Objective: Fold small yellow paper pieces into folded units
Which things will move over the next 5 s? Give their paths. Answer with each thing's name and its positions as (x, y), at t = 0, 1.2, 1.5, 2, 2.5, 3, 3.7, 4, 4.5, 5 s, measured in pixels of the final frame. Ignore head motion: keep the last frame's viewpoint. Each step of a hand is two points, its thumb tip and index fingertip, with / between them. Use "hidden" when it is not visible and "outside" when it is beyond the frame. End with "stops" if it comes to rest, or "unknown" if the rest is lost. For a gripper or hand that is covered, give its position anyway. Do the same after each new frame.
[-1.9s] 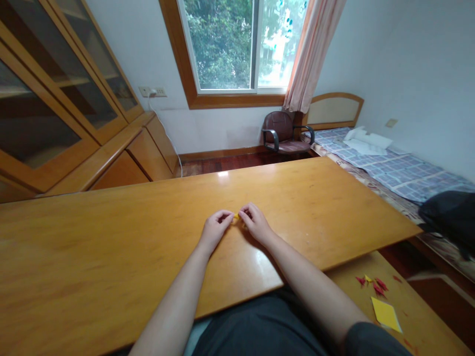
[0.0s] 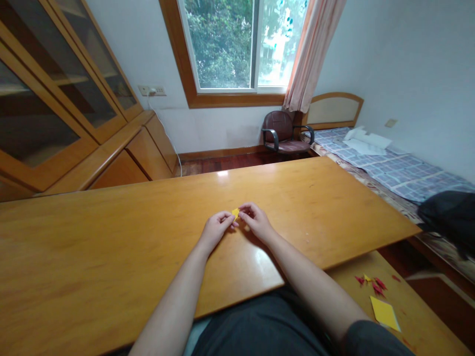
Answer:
left hand: (236, 216)/(235, 222) (232, 216)/(231, 224) (233, 216)/(232, 221) (234, 216)/(234, 221) (233, 217)/(232, 216) (231, 216)/(231, 215) (231, 214)/(231, 213) (232, 215)/(231, 214) (233, 215)/(232, 213) (237, 218)/(235, 216)

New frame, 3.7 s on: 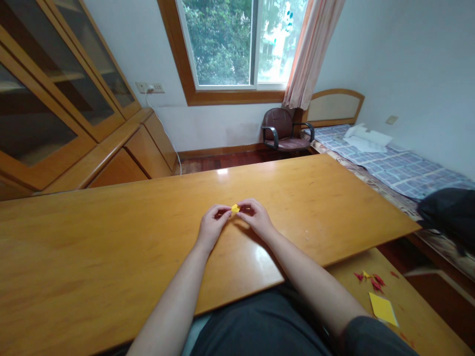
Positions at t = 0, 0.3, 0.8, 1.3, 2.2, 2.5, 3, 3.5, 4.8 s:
left hand: (231, 212)/(230, 211) (231, 212)/(231, 212) (233, 213)/(231, 211) (236, 216)/(235, 214) (235, 215)/(234, 219) (235, 217)/(234, 223) (232, 214)/(231, 218) stops
right hand: (237, 214)/(238, 208) (239, 212)/(238, 208) (240, 211)/(240, 209) (240, 212)/(238, 211) (239, 214)/(241, 208) (239, 214)/(241, 206) (239, 214)/(242, 206) (234, 220)/(235, 216) (235, 217)/(234, 221)

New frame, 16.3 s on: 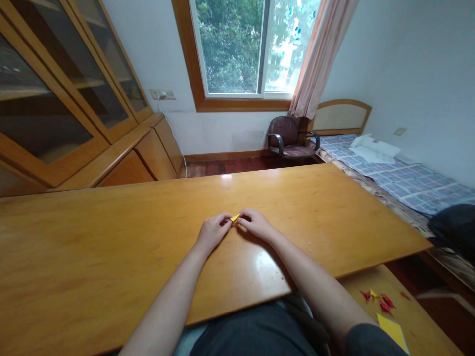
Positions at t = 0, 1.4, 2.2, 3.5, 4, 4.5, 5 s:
left hand: (231, 222)/(233, 221) (230, 219)/(230, 211) (235, 223)/(233, 223) (233, 222)/(233, 223) (232, 220)/(232, 223) (228, 217)/(228, 220) (228, 217)/(229, 219)

